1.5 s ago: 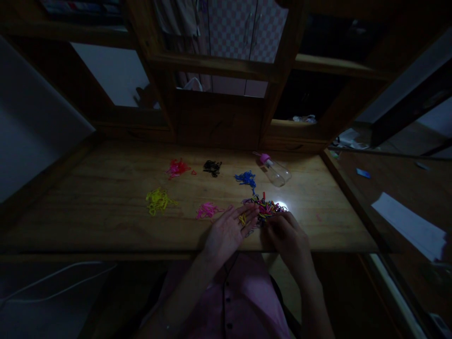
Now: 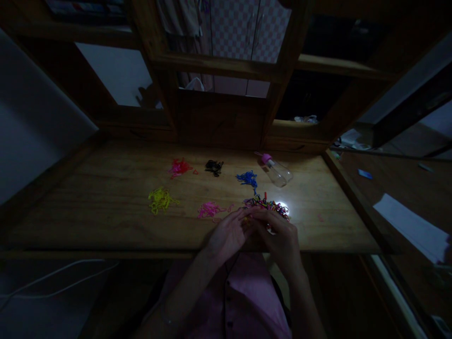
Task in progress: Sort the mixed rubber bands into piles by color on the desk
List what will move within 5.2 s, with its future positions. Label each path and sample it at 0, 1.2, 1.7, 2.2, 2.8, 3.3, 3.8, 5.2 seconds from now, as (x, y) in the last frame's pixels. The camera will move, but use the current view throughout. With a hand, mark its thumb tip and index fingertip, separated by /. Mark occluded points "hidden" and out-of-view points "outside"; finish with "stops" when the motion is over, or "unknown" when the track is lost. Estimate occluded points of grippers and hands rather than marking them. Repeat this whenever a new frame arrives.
small round white light: (281, 208) (281, 208) (281, 208) (281, 208) (281, 208) (282, 217) (284, 226) (286, 215)
left hand: (243, 211)/(255, 208) (253, 233)/(260, 210) (254, 232)/(261, 212) (255, 230)/(260, 213) (255, 233)/(263, 215) (251, 234)/(257, 210) unknown
right hand: (258, 221)/(253, 218) (258, 223)/(251, 217) (256, 225)/(249, 224) (256, 227)/(248, 224) (259, 226)/(252, 221) (280, 216)/(280, 212) (286, 220)/(287, 216) (293, 214)/(292, 210)

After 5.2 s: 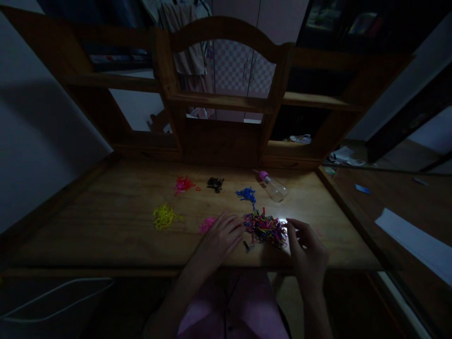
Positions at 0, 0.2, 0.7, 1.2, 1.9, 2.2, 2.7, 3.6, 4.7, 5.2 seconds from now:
left hand: (240, 237)/(247, 230) (237, 231)/(239, 231) (227, 225)/(224, 227) (249, 222)/(249, 220) (249, 221)/(248, 221) (252, 220)/(252, 220) (251, 219)/(255, 216) stops
right hand: (289, 226)/(289, 223) (292, 232)/(292, 228) (287, 231)/(286, 226) (306, 226)/(303, 224) stops

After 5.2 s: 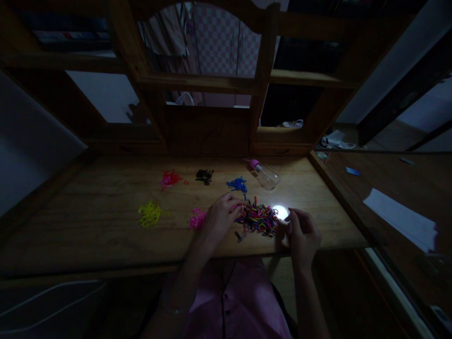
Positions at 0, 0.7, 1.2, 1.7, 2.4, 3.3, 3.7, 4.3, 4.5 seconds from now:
pink rubber band: (241, 206) (234, 208) (201, 210) (196, 215) hidden hidden hidden hidden hidden
left hand: (241, 206)/(246, 205) (234, 208)/(236, 210) (200, 214)/(204, 214) (195, 213)/(201, 213) (202, 206)/(210, 202) (245, 229)/(246, 230) (238, 224)/(242, 222) (240, 227)/(242, 228) (239, 226)/(241, 226)

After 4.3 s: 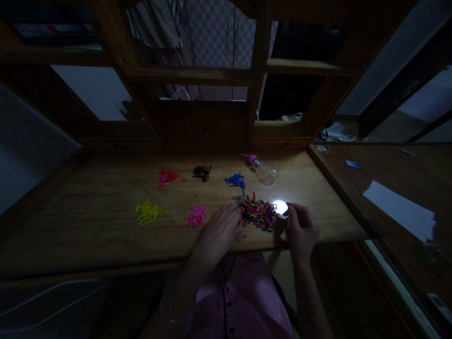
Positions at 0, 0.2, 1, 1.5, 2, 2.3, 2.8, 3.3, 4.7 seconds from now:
left hand: (239, 223)/(241, 224) (237, 222)/(240, 222) (191, 212)/(192, 213) (237, 206)/(240, 206) (246, 211)/(252, 205) (249, 210)/(251, 207) (249, 206)/(252, 207) (262, 207)/(261, 207) (249, 199)/(250, 195)

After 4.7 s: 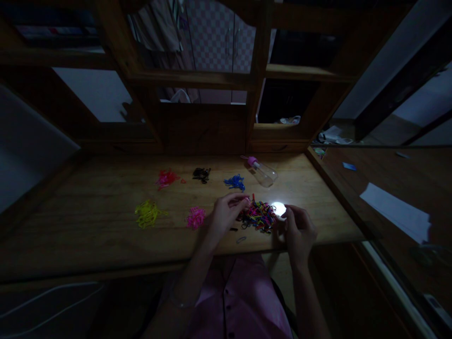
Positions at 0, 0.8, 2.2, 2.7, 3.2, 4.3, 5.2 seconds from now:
pink rubber band: (249, 200) (209, 200) hidden hidden hidden hidden hidden
left hand: (249, 200)/(249, 197) (207, 204)/(212, 199) (245, 197)/(247, 199) (249, 208)/(254, 208) (252, 211)/(255, 211) (250, 209)/(249, 209) (256, 208)/(257, 206)
right hand: (289, 211)/(287, 208) (289, 211)/(286, 208) (266, 219)/(263, 213) (275, 214)/(274, 211) (279, 212)/(277, 207) (281, 212)/(280, 210) (261, 217)/(261, 210)

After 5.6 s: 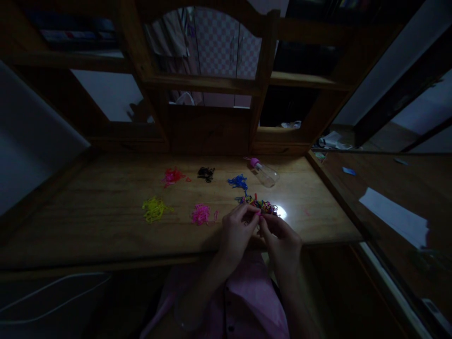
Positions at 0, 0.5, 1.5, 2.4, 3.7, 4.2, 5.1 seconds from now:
small bunch of pink rubber bands: (259, 215) (245, 211) (197, 212) hidden hidden hidden hidden
pink rubber band: hidden hidden hidden hidden (254, 208) (251, 217) (200, 212)
left hand: (258, 216)/(261, 214) (238, 210)/(238, 210) (194, 214)/(200, 207) (223, 208)/(227, 206) (247, 217)/(247, 204) (251, 223)/(258, 212) (198, 218)/(205, 212)
right hand: (264, 221)/(263, 217) (254, 217)/(253, 216) (214, 201)/(207, 201) (287, 212)/(283, 208) (258, 210)/(258, 210) (255, 216)/(252, 222) (274, 221)/(273, 214)

